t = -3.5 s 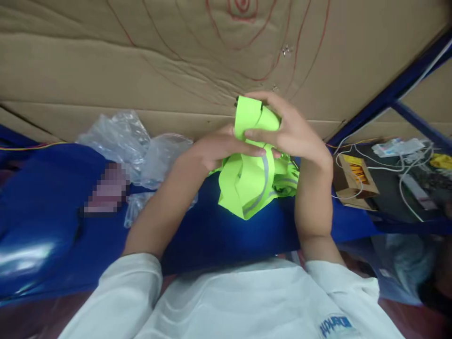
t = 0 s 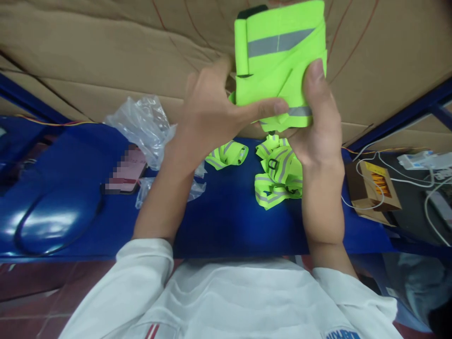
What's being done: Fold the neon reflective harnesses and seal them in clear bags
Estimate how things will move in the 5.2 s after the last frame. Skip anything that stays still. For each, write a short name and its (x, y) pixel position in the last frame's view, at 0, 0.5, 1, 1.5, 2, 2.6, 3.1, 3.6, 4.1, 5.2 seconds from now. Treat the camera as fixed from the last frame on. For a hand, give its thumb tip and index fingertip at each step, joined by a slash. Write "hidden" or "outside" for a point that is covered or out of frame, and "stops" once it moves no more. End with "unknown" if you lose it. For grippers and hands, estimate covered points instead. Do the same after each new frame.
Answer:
neon reflective harness: (280, 64) (255, 74) (302, 63) (303, 71) (265, 137) (279, 146) (269, 142) (256, 147) (251, 141) (225, 178)
clear zip bag: (172, 141) (172, 141) (172, 141) (219, 133) (237, 182) (257, 162) (246, 165) (232, 163) (214, 164) (188, 206)
left hand: (278, 111)/(268, 73) (277, 76)/(254, 15) (211, 67)/(219, 62) (222, 135)/(212, 97) (250, 159)/(241, 127) (265, 164)/(272, 117) (261, 160)/(275, 105) (254, 157)/(269, 105) (249, 161)/(262, 98) (262, 172)/(287, 124)

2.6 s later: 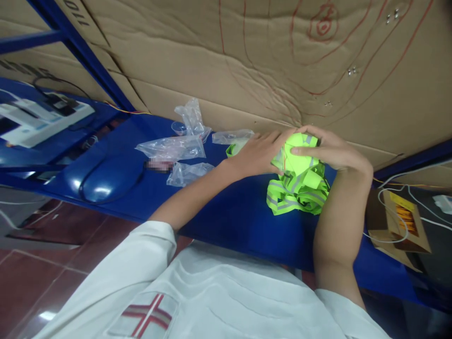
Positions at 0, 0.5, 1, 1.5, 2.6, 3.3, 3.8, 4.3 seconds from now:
neon reflective harness: (298, 153) (289, 148) (276, 152) (273, 145) (244, 174) (252, 158) (256, 155) (259, 174)
clear zip bag: (277, 160) (268, 158) (257, 155) (245, 150) (215, 182) (239, 146) (238, 136) (249, 163)
left hand: (281, 170)/(295, 128) (279, 165)/(300, 118) (272, 161)/(295, 117) (268, 163)/(290, 110) (277, 175)/(309, 135) (279, 133)/(277, 129) (268, 146)/(282, 119) (255, 157)/(255, 156)
right hand: (290, 151)/(293, 140) (280, 142)/(291, 131) (263, 141)/(277, 123) (265, 128)/(272, 120) unknown

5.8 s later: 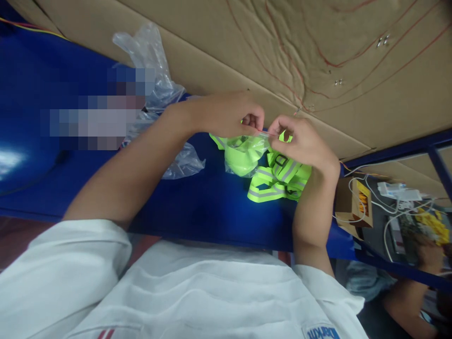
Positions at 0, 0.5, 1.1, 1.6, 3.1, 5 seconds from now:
left hand: (257, 133)/(258, 135) (262, 137)/(259, 135) (259, 136)/(258, 138) (257, 136)/(258, 137) (254, 130)/(254, 131) (233, 134)/(232, 140)
right hand: (268, 144)/(272, 143) (270, 142)/(270, 141) (266, 143)/(269, 143) (268, 144)/(274, 144) (267, 145)/(269, 145) (260, 130)/(263, 139)

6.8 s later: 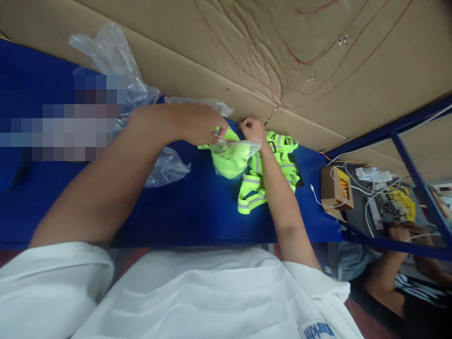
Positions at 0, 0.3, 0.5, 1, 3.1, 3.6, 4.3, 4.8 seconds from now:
neon reflective harness: (232, 158) (231, 158) (230, 158) (230, 158) (234, 161) (238, 162) (248, 175) (235, 160)
clear zip bag: (234, 156) (233, 157) (232, 156) (232, 155) (235, 158) (239, 156) (251, 168) (238, 155)
left hand: (213, 138)/(212, 142) (213, 138)/(212, 143) (211, 136)/(211, 143) (212, 136)/(212, 143) (215, 137)/(216, 143) (235, 129)/(231, 131) (238, 185)/(240, 155) (220, 169)/(224, 141)
right hand: (240, 123)/(240, 129) (244, 118)/(241, 125) (244, 114)/(242, 125) (246, 113)/(244, 123) (235, 112)/(232, 129) (261, 147)/(259, 147) (276, 163)/(273, 159) (262, 182)/(265, 156)

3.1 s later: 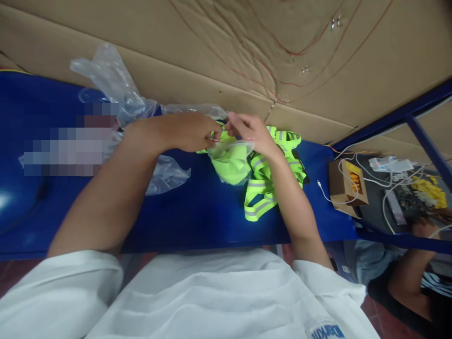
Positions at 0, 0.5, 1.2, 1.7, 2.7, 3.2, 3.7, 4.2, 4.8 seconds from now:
neon reflective harness: (231, 163) (234, 165) (247, 178) (237, 164) (175, 115) (170, 119) (158, 117) stops
clear zip bag: (232, 159) (235, 159) (250, 171) (240, 159) (176, 108) (170, 114) (159, 116) stops
clear zip bag: hidden hidden hidden (259, 157) (297, 150) (250, 87) (201, 139) stops
neon reflective harness: (218, 137) (218, 137) (218, 137) (218, 137) (218, 137) (218, 137) (206, 133) (227, 124) (229, 168)
left hand: (210, 141)/(211, 146) (226, 131)/(223, 133) (234, 187)/(236, 156) (213, 173)/(215, 144) (147, 107)/(144, 86) (166, 126)/(149, 89) (153, 123)/(147, 88) (216, 215)/(230, 187) (231, 186)/(220, 165)
right hand: (227, 113)/(227, 130) (255, 147)/(255, 146) (274, 161)/(270, 157) (259, 182)/(261, 155) (317, 126)/(313, 128) (272, 96)/(277, 102) (208, 157)/(206, 122) (240, 130)/(242, 125) (225, 194)/(233, 168)

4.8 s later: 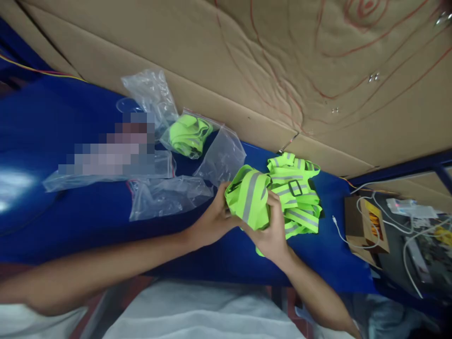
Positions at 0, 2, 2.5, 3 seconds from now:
neon reflective harness: (250, 197) (267, 233) (261, 212) (277, 213)
left hand: (250, 216)/(239, 189) (247, 214)/(254, 252) (243, 185)/(250, 204) (227, 204)/(218, 215)

